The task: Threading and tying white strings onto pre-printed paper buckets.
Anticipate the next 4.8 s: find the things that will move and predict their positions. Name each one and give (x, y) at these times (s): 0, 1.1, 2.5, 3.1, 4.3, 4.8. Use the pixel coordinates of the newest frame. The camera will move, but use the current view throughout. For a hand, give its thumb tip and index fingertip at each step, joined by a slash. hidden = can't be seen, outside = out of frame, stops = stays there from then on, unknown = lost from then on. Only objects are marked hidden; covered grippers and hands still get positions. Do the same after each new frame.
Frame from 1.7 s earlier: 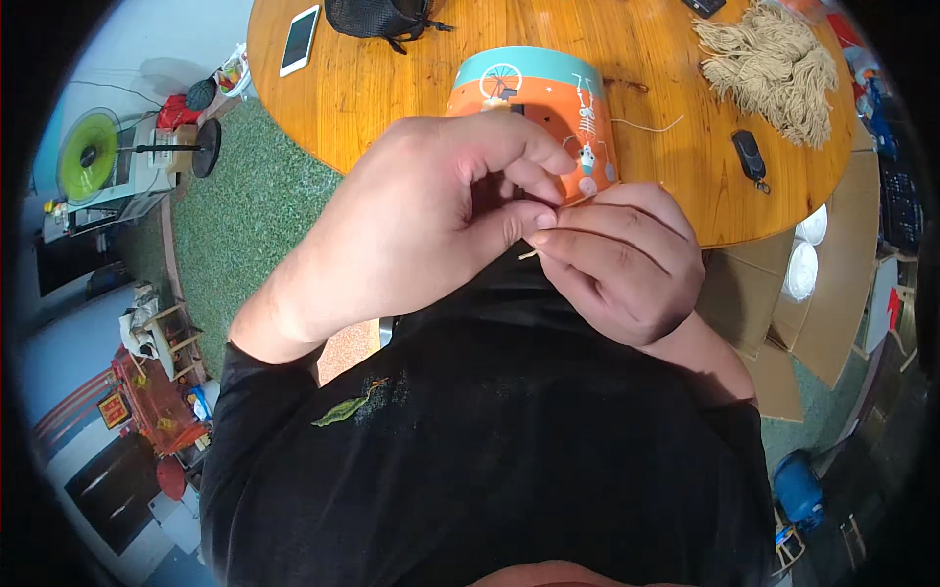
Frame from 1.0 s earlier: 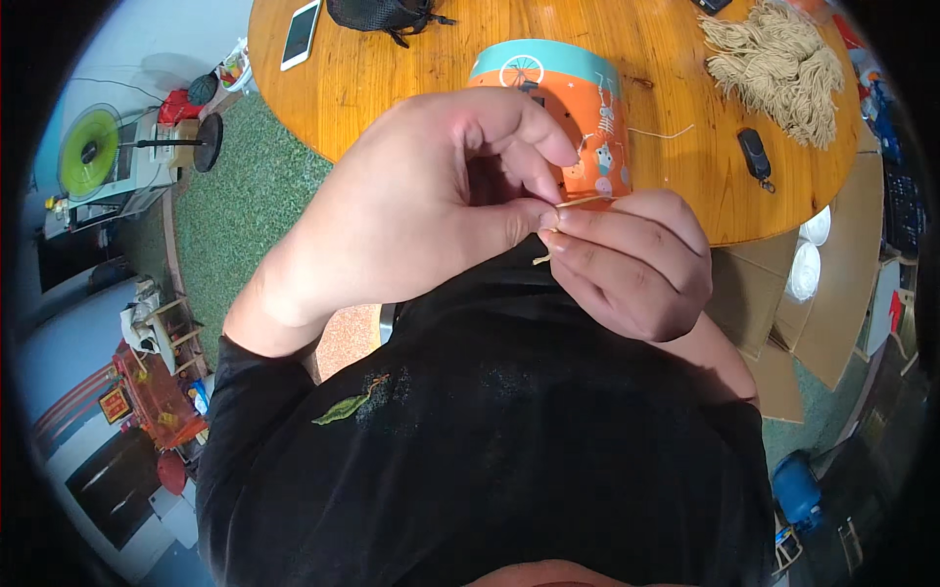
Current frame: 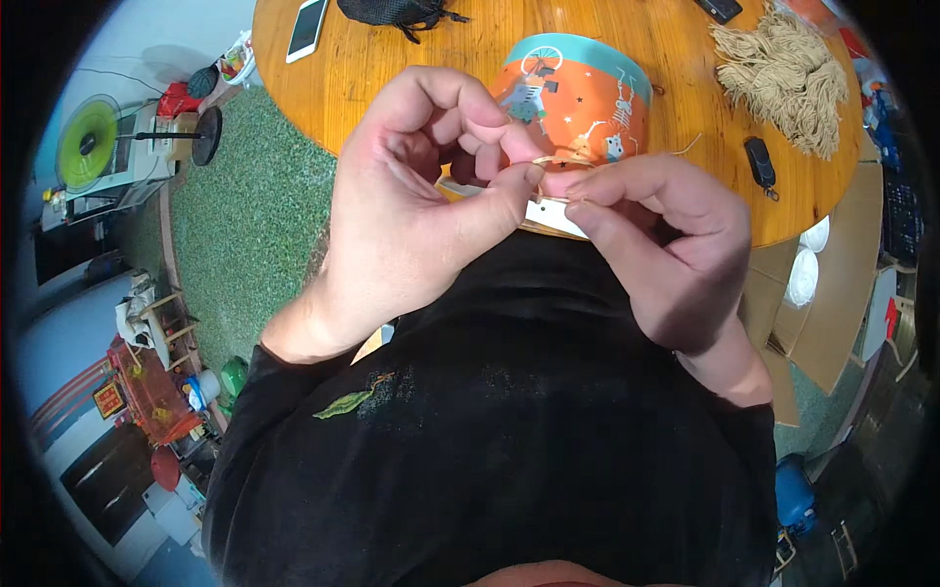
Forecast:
orange printed paper bucket: (570, 120) (543, 121) (542, 124) (540, 121) (534, 123) (523, 113)
beige string: (558, 160) (533, 168) (564, 172) (576, 169) (578, 183) (609, 186)
left hand: (527, 181)/(499, 118) (520, 180)/(460, 143) (545, 216)/(518, 173) (549, 217)/(545, 148) (530, 207)/(523, 187) (548, 212)/(550, 175)
right hand: (575, 212)/(576, 199) (567, 188)/(556, 181) (578, 195)/(553, 194) (577, 177)/(561, 176) (594, 202)/(589, 187) (603, 212)/(599, 193)

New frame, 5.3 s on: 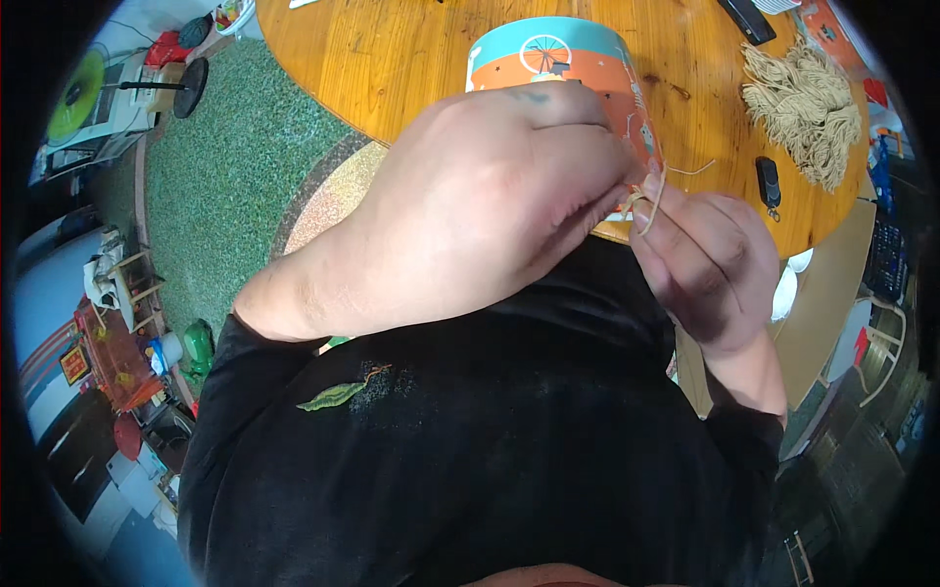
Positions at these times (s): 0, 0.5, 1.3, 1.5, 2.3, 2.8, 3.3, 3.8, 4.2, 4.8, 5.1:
orange printed paper bucket: (566, 81) (572, 82) (607, 118) (607, 121) (593, 89) (622, 190) (530, 147) (527, 88) (546, 72) (533, 60) (530, 34)
beige string: (655, 198) (660, 222) (646, 222) (659, 230) (669, 186) (699, 131) (552, 23) (647, 150) (647, 163) (658, 98) (662, 118)
left hand: (596, 197)/(621, 172) (597, 215)/(620, 193) (548, 187)/(576, 182) (536, 208)/(571, 200) (599, 228)/(616, 198) (597, 123)/(592, 112) (545, 24)/(522, 11) outside (506, 189)/(502, 64) (494, 116)/(497, 79) (477, 99)/(488, 65)
right hand: (640, 227)/(634, 210) (630, 242)/(635, 226) (651, 223)/(668, 225) (646, 228)/(665, 226) (625, 206)/(645, 192) (802, 172)/(781, 138) (737, 130)/(766, 85) (616, 203)/(619, 176) (644, 199)/(645, 187) (682, 156)/(684, 158) (725, 117)/(718, 80)

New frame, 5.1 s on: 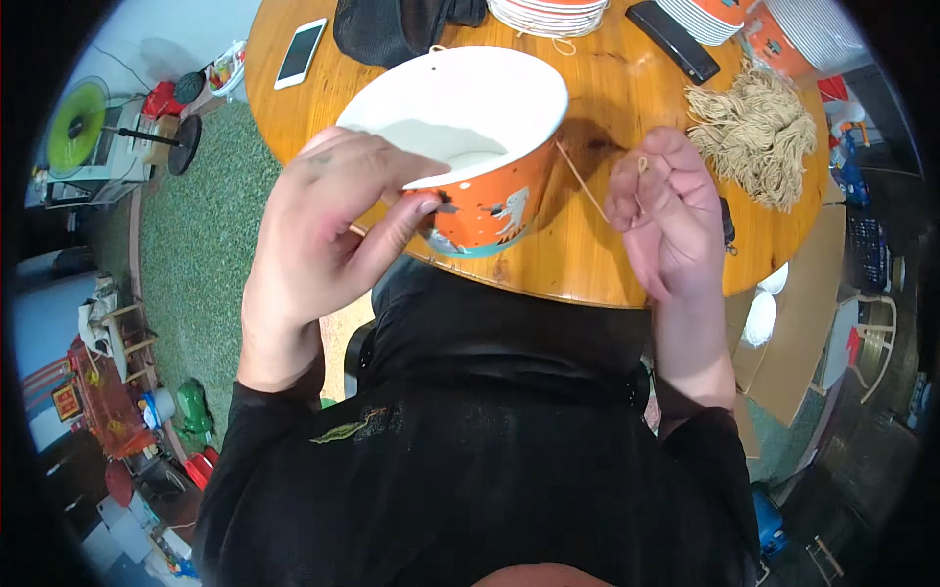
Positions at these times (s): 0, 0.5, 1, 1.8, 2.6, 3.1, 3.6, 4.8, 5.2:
orange printed paper bucket: (463, 144) (472, 128) (472, 128) (472, 128) (487, 130) (474, 122) (497, 142) (504, 148) (485, 152)
beige string: (590, 194) (601, 111) (589, 155) (592, 227) (570, 207) (556, 196) (535, 193) (527, 222) (545, 242)
left hand: (425, 204)/(431, 174) (465, 252)/(469, 185) (564, 204)/(548, 178) (480, 295)/(497, 265) (493, 252)/(478, 235) (493, 205)/(489, 167) (503, 211)/(501, 172) (503, 230)/(525, 216) (518, 242)/(517, 235)
right hand: (649, 181)/(642, 146) (631, 104)/(594, 73) (615, 164)/(602, 127) (528, 299)/(534, 289) (569, 256)/(576, 257) (577, 230)/(584, 230) (536, 213)/(555, 206) (539, 236)/(556, 234) (545, 258)/(562, 252)

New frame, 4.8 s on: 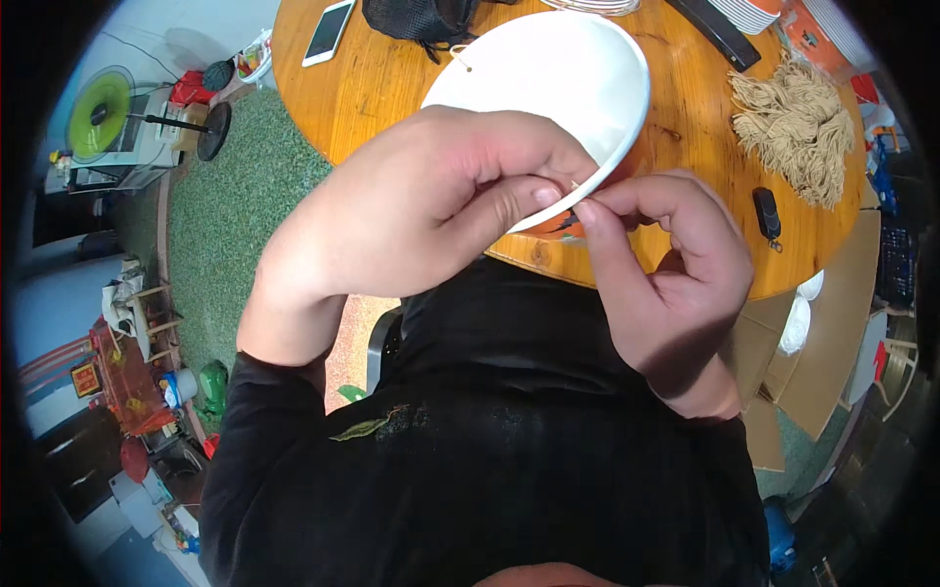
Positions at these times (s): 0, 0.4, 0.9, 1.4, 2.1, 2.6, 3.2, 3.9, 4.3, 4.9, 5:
orange printed paper bucket: (551, 106) (531, 109) (570, 128) (569, 148) (590, 124) (572, 165) (540, 164) (564, 159) (582, 155) (591, 172) (593, 175)
beige string: (576, 188) (596, 212) (588, 203) (620, 229) (607, 237) (609, 289) (584, 294) (688, 175) (653, 165) (684, 186) (669, 187)
left hand: (549, 196)/(573, 183) (566, 210)/(564, 202) (553, 200)/(551, 194) (572, 236)/(583, 226) (586, 235)/(604, 220) (541, 281)/(571, 270) (535, 287)/(551, 277) (530, 230)/(544, 224) (580, 253)/(589, 248) (583, 249)/(589, 238) (582, 247)/(589, 236)
right hand: (589, 205)/(608, 202) (594, 231)/(614, 225) (643, 233)/(647, 226) (652, 227)/(664, 211) (666, 218)/(686, 193) (665, 160)/(643, 154) (655, 167)/(628, 162) (688, 233)/(696, 165) (639, 216)/(668, 184) (683, 224)/(713, 195) (699, 230)/(728, 214)

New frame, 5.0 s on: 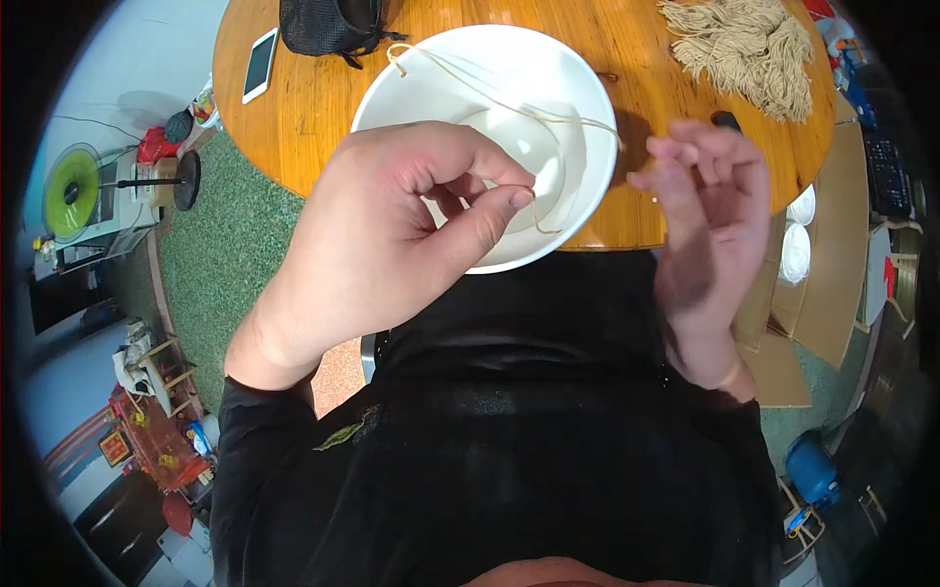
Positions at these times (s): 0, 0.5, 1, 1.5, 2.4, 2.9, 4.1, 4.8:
orange printed paper bucket: (492, 132) (492, 125) (485, 117) (483, 114) (487, 106) (487, 110) (473, 110) (474, 88)
beige string: (587, 123) (601, 102) (571, 169) (574, 196) (535, 188) (587, 185) (570, 183) (537, 176)
left hand: (509, 209)/(514, 195) (509, 205)/(515, 193) (500, 203)/(514, 193) (531, 215)/(527, 214) (555, 216)/(550, 201) (523, 211)/(565, 183) (498, 223)/(556, 190) (507, 181)/(500, 180)
right hand: (640, 162)/(669, 137) (601, 194)/(588, 194) (611, 192)/(609, 174) (589, 207)/(587, 186) (567, 208)/(564, 199) (590, 200)/(565, 192) (584, 200)/(553, 193) (538, 201)/(548, 161)

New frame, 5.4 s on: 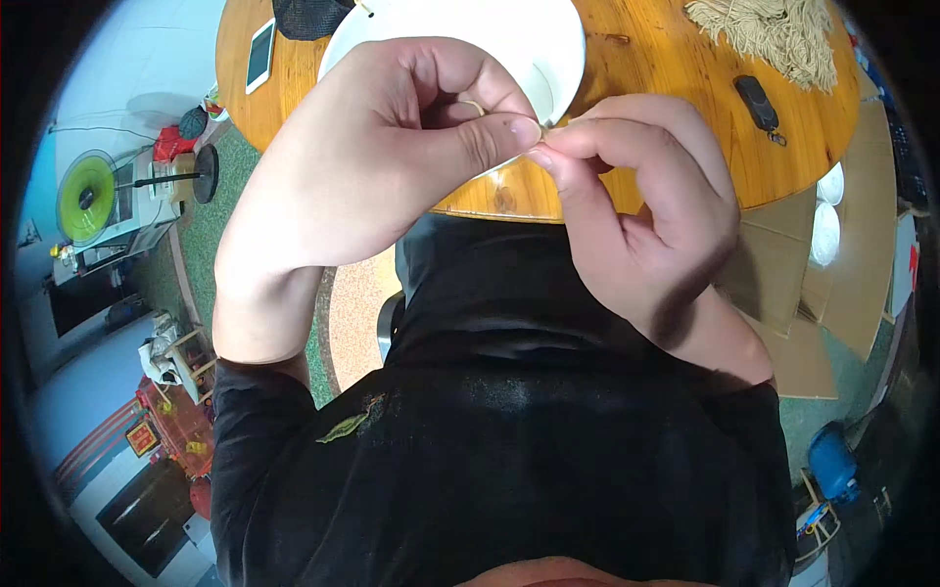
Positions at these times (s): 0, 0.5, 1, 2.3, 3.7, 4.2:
orange printed paper bucket: (477, 44) (490, 61) (496, 56) (488, 53) (478, 52) (482, 4)
beige string: (543, 131) (524, 141) (519, 140) (518, 135) (507, 114) (548, 109)
left hand: (529, 138)/(526, 140) (502, 95)/(493, 94) (498, 84)/(479, 47) (503, 85)/(484, 46) (487, 83)/(478, 28) (544, 100)/(585, 22)
right hand: (555, 150)/(569, 140) (548, 180)/(560, 177) (546, 184)/(543, 189) (585, 141)/(577, 133) (552, 125)/(543, 113) (551, 118)/(535, 108)

